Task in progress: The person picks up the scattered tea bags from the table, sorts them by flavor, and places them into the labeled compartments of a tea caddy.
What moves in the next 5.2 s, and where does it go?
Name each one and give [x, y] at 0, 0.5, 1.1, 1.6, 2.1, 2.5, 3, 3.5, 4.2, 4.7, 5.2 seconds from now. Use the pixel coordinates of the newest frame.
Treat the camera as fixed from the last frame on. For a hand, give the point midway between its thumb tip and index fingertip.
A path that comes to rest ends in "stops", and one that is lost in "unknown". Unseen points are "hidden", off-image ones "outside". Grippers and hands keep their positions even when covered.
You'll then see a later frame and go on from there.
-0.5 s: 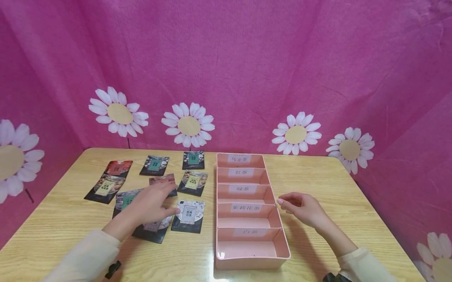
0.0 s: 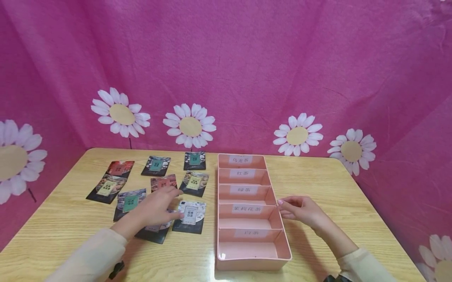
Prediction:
white and black tea bag: [189, 217] [189, 217] [189, 217] [192, 218] [193, 218] [193, 218] [193, 217] [192, 215] [193, 210] [196, 202] [211, 206]
left hand: [188, 201] [190, 203] [190, 205] [191, 206] [192, 203] [193, 201] [192, 200] [191, 199] [191, 192] [193, 184] [205, 187]
right hand: [278, 200] [278, 202] [278, 204] [278, 204] [277, 204] [277, 206] stops

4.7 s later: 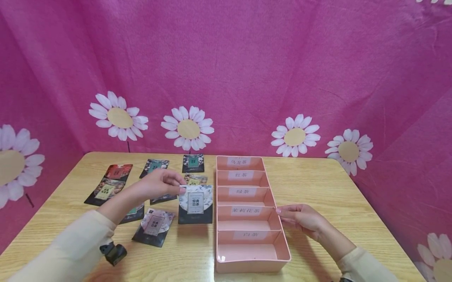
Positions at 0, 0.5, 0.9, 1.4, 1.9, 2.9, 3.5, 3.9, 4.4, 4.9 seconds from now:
white and black tea bag: [195, 204] [210, 208] [227, 217] [242, 222] [248, 236] [249, 248] stops
left hand: [191, 186] [203, 189] [218, 197] [233, 203] [239, 216] [239, 233] [237, 222] [219, 204] [189, 199] [173, 205]

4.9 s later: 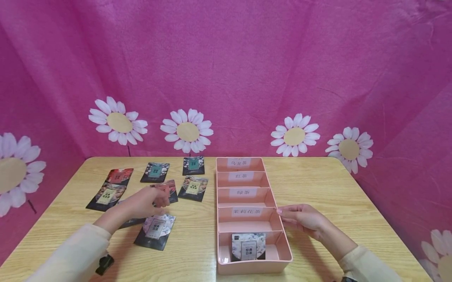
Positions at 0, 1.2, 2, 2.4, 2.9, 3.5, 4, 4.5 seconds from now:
white and black tea bag: [155, 231] [160, 231] [165, 232] [168, 231] [170, 230] [176, 223] [180, 223] [183, 220]
left hand: [173, 208] [165, 218] [168, 216] [170, 215] [172, 212] [175, 207] [180, 205] [183, 203]

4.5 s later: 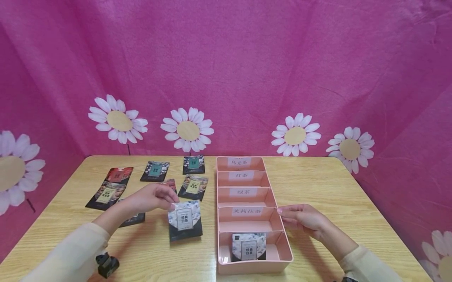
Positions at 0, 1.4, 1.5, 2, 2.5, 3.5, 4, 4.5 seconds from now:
white and black tea bag: [184, 221] [200, 223] [203, 224] [216, 226] [235, 228] [256, 244] [260, 250] [259, 252]
left hand: [183, 202] [196, 202] [199, 202] [212, 204] [229, 208] [251, 226] [254, 236] [252, 235]

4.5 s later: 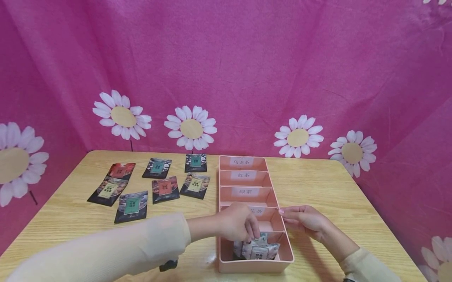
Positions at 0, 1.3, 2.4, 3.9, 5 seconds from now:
yellow and black tea bag: [195, 186] [195, 186] [199, 188] [199, 197] [200, 203]
left hand: [253, 235] [202, 174] [200, 185] stops

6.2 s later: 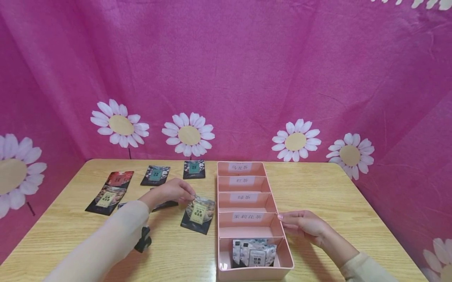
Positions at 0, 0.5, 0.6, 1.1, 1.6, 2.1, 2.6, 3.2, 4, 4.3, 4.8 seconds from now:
yellow and black tea bag: [198, 215] [197, 212] [197, 210] [198, 200] [199, 191] [208, 175] [220, 161] [228, 166] [239, 161] [242, 159] [241, 169]
left hand: [199, 195] [197, 192] [197, 191] [197, 182] [198, 173] [206, 159] [215, 147] [225, 150] [235, 147] [237, 146] [236, 157]

